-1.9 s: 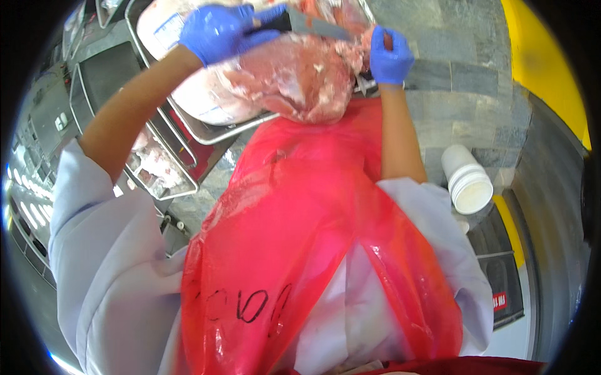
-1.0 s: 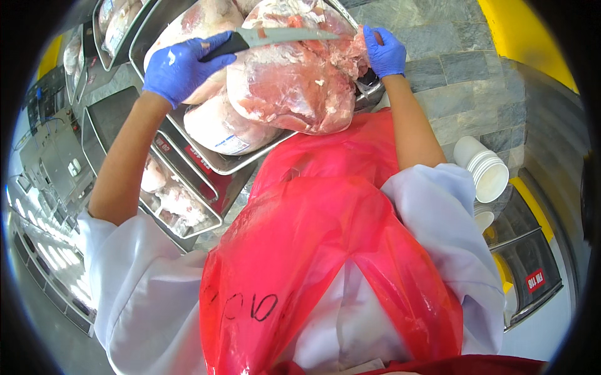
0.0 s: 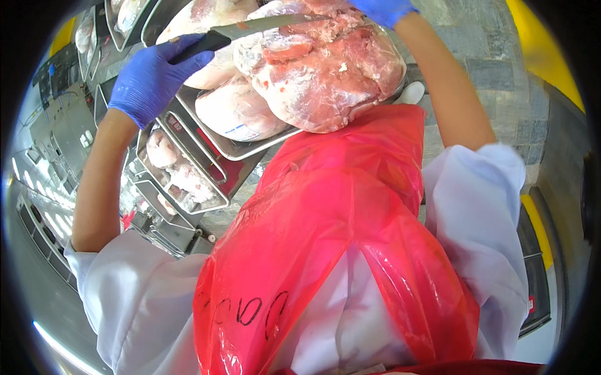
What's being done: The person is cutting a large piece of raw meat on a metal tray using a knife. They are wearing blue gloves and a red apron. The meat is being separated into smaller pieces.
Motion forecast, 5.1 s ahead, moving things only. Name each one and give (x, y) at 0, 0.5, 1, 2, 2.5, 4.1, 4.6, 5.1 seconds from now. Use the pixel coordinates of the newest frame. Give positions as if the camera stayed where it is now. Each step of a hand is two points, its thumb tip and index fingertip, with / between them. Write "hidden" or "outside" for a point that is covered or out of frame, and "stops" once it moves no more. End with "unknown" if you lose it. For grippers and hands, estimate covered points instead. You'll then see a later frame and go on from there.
black-handled butcher knife: (244, 29) (241, 44) (240, 45) (278, 94) (296, 92) (288, 70) (318, 43) (295, 34)
left hand: (204, 64)/(193, 45) (208, 76)/(195, 61) (215, 73)/(204, 58) (259, 140)/(257, 105) (295, 131)/(283, 106) (231, 113)/(234, 83) (274, 68)/(266, 45) (245, 62)/(230, 51)
right hand: outside (357, 21)/(361, 12) (361, 18)/(361, 18) (364, 29)/(370, 26) (359, 39)/(374, 29) (325, 13)/(312, 4) (318, 16)/(317, 2) (316, 15)/(314, 1)

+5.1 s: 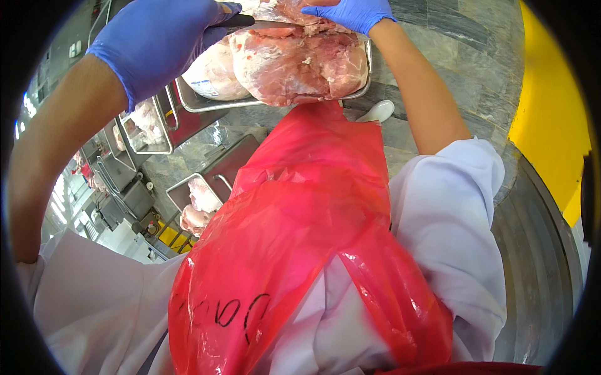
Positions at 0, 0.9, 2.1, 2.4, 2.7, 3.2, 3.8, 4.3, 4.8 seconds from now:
black-handled butcher knife: (259, 23) (252, 11) (254, 39) (255, 28) (232, 31) (248, 25) (265, 53) (230, 72) (214, 65)
large piece of raw meat: (297, 42) (291, 40) (274, 47) (279, 48) (278, 48) (284, 47) (271, 42) (249, 45) (255, 47)
small meat scrap: hidden hidden hidden hidden hidden hidden (326, 48) (320, 47) (399, 57)
left hand: (209, 36)/(204, 24) outside (218, 66)/(236, 39) (212, 40)/(230, 21) (182, 46)/(198, 30) (216, 22)/(228, 13) (233, 69)/(247, 48) (189, 103)/(202, 79) (182, 93)/(196, 65)
right hand: (302, 12)/outside (302, 10)/(317, 7) (342, 51)/(366, 50) (346, 57)/(366, 59) (348, 58)/(367, 61) (352, 59)/(366, 61) (359, 65)/(370, 65) (323, 32)/(336, 30) (383, 51)/(386, 56)

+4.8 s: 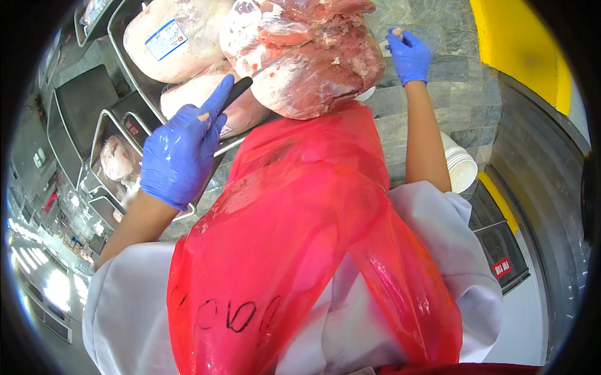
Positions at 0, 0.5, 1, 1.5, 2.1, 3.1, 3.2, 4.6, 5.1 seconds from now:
black-handled butcher knife: (254, 76) (319, 49) (302, 75) (296, 78) (302, 56) (286, 71) (293, 68) (310, 7) (333, 24)
large piece of raw meat: (302, 47) (320, 51) (329, 55) (320, 59) (323, 55) (316, 46) (314, 47) (309, 44) (322, 47)
small meat scrap: (397, 33) (369, 35) (362, 34) (361, 28) (363, 29) (361, 31) (359, 32) (360, 49) (367, 79)
left hand: (217, 119)/(230, 81) (280, 93)/(295, 55) (298, 126)/(296, 95) (300, 124)/(294, 99) (288, 84)/(284, 67) (262, 124)/(275, 85) (260, 113)/(280, 72) (279, 10)/outside (312, 11)/(320, 8)
right hand: (387, 31)/(388, 35) (362, 36)/(367, 34) (359, 37)/(364, 32) (357, 31)/(361, 25) (358, 31)/(359, 29) (356, 37)/(361, 29) (356, 36)/(362, 28) (358, 46)/(360, 47) (369, 71)/(371, 70)

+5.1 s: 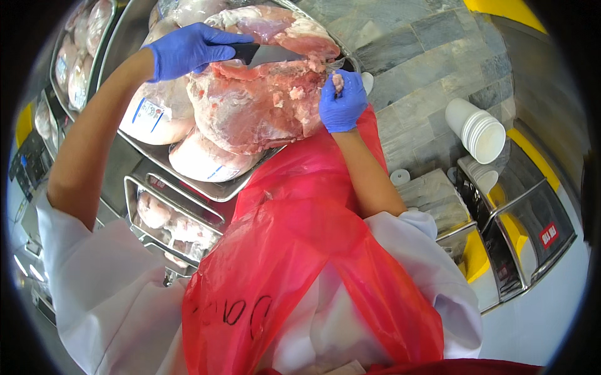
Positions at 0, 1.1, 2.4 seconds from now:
black-handled butcher knife: (263, 53) (214, 97) (255, 61)
left hand: (233, 55)/(245, 43) (168, 120)/(172, 89) (223, 62)/(224, 67)
right hand: (331, 77)/(332, 75) (294, 43)/(297, 17) (354, 31)/(362, 16)

